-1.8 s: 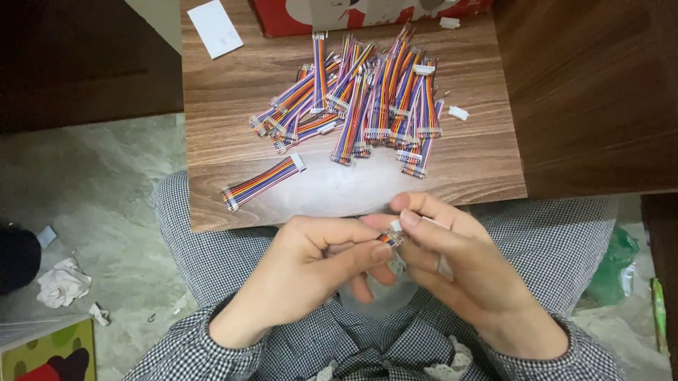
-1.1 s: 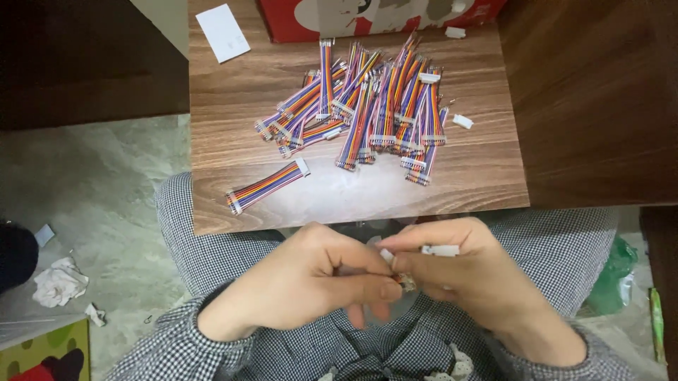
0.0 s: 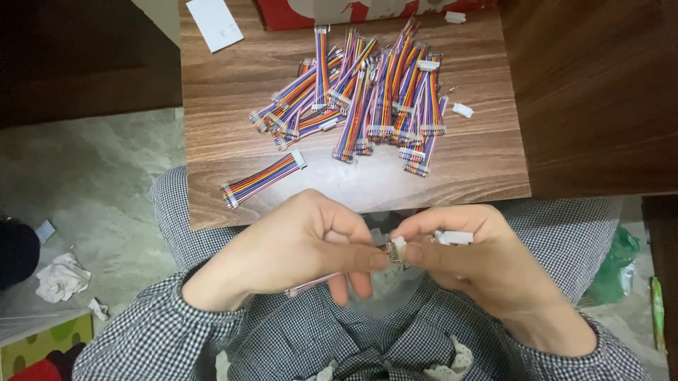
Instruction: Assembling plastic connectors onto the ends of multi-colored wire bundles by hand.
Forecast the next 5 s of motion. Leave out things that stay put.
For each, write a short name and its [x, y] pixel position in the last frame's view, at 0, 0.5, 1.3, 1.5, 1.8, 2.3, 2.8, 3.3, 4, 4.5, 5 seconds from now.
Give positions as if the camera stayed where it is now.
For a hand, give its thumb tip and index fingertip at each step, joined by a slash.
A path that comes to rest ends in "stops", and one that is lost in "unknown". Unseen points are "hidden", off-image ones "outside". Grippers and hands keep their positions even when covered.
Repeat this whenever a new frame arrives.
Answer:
multi-colored wire bundle: [352, 265] [371, 253] [372, 244] [372, 241] [372, 244] [361, 242] [360, 235] [356, 239] [356, 258] [357, 256] [358, 238]
white plastic connector: [399, 248] [398, 250] [400, 241] [396, 235] [399, 234] [392, 236] [390, 230] [386, 235] [389, 246] [385, 244] [383, 234]
handful of white plastic connectors: [453, 238] [453, 241] [453, 241] [448, 242] [449, 240] [441, 245] [437, 238] [436, 236] [438, 240] [436, 239] [432, 232]
left hand: [381, 261]/[365, 282] [380, 256]/[372, 280] [369, 253]/[362, 267] [374, 251]/[365, 277] [378, 258]/[373, 272] [374, 254]/[364, 284] [370, 246]/[364, 253] [369, 246]/[360, 259] [354, 235]/[358, 244] [364, 238]/[356, 256] [359, 228]/[356, 244]
right hand: [410, 249]/[398, 239] [406, 257]/[396, 243] [406, 244]/[399, 241] [401, 246]/[392, 234] [405, 243]/[396, 233] [395, 247]/[385, 234] [398, 241]/[391, 222] [398, 241]/[387, 225] [397, 249]/[388, 238] [394, 249]/[384, 236] [393, 237]/[381, 228]

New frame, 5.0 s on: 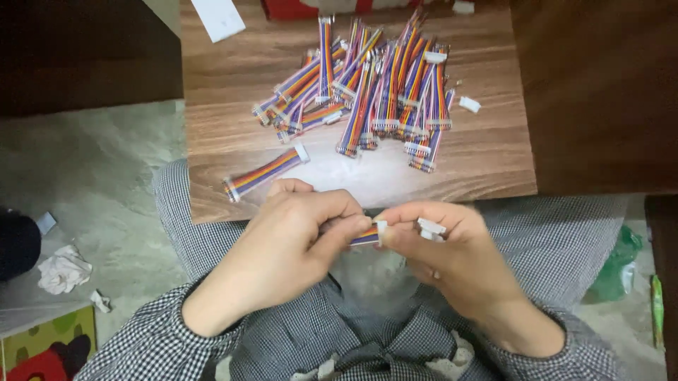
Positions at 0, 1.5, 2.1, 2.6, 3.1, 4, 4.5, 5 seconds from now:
multi-colored wire bundle: [356, 236] [272, 166] stops
multi-colored wire bundle: [389, 88] [365, 155] [360, 205] [385, 269] [373, 266] [387, 231] [391, 240] [391, 243]
white plastic connector: [381, 232] [312, 156] stops
white plastic connector: hidden hidden hidden hidden hidden [408, 198] [421, 217] [398, 227]
handful of white plastic connectors: [431, 230] [435, 209] [446, 235] [469, 224] [454, 220] [445, 246] [447, 236] [430, 223]
left hand: [357, 226]/[354, 242] [389, 192]/[408, 179] [359, 179]/[387, 179] [412, 250]/[423, 264] [405, 245]/[410, 258] [391, 240]/[409, 241] [390, 251]/[404, 255] [387, 254]/[399, 265]
right hand: [391, 235]/[380, 225] [400, 204]/[396, 216] [408, 239]/[393, 229] [422, 216]/[395, 222] [410, 218]/[393, 219] [425, 197]/[391, 180] [411, 226]/[399, 207] [404, 223]/[387, 215]

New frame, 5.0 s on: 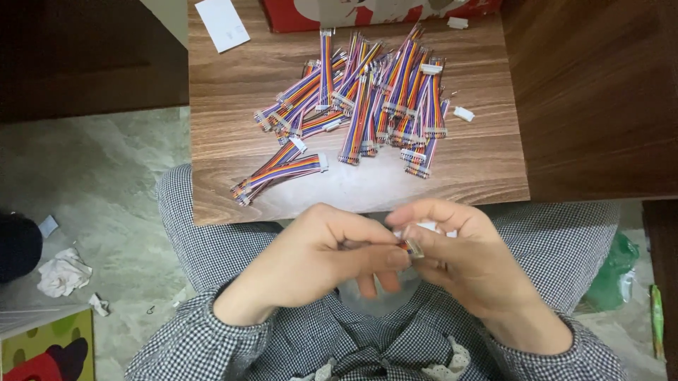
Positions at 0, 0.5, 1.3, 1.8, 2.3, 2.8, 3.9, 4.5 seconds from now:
multi-colored wire bundle: [400, 248] [383, 254] [379, 249] [374, 248] [376, 251] [371, 249] [366, 246] [367, 245]
white plastic connector: [405, 233] [403, 239] [398, 242] [392, 243] [392, 251] [390, 242] [392, 247] [386, 242]
handful of white plastic connectors: [436, 230] [439, 234] [436, 237] [434, 235] [434, 246] [432, 242] [434, 245] [426, 246]
left hand: [395, 259]/[406, 271] [382, 264]/[384, 281] [377, 257]/[371, 282] [375, 257]/[370, 276] [377, 260]/[371, 281] [379, 267]/[371, 277] [368, 254]/[362, 282] [361, 254]/[350, 279]
right hand: [411, 230]/[394, 221] [416, 242]/[394, 225] [410, 245]/[390, 229] [407, 243]/[389, 233] [399, 260]/[390, 245] [396, 248]/[388, 239] [394, 256]/[387, 242] [387, 256]/[380, 239]

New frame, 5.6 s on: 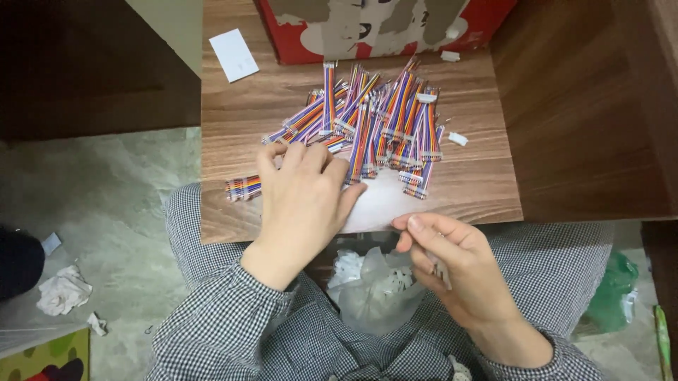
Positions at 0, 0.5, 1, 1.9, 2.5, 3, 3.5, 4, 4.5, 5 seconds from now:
multi-colored wire bundle: [252, 188] [278, 177] stops
multi-colored wire bundle: [359, 144] [372, 160] [351, 207] [373, 268] [381, 242] [390, 258] [384, 258] [383, 259] [378, 258] [377, 251]
multi-colored wire bundle: [244, 185] [267, 176] stops
white plastic connector: hidden hidden hidden hidden [411, 214] [398, 246] [403, 250] [403, 252] [400, 253] [397, 248]
handful of white plastic connectors: [440, 270] [416, 247] [412, 250] [442, 227] [436, 258] [450, 271] [455, 278] [455, 279] [440, 253] [443, 252]
left hand: [361, 186]/[341, 165] [358, 210]/[344, 215] [341, 181]/[369, 180] [391, 249]/[399, 255] [385, 252]/[401, 248] [388, 271]/[402, 270] [383, 266]/[384, 288] [383, 268]/[384, 290] [378, 267]/[374, 289] [383, 262]/[378, 284]
right hand: [419, 222]/[396, 223] [386, 205]/[376, 214] [376, 254]/[368, 249] [407, 222]/[394, 225] [425, 211]/[397, 215] [410, 250]/[388, 226] [414, 249]/[396, 244] [416, 255]/[397, 248] [412, 258]/[394, 246] [402, 251]/[397, 241]

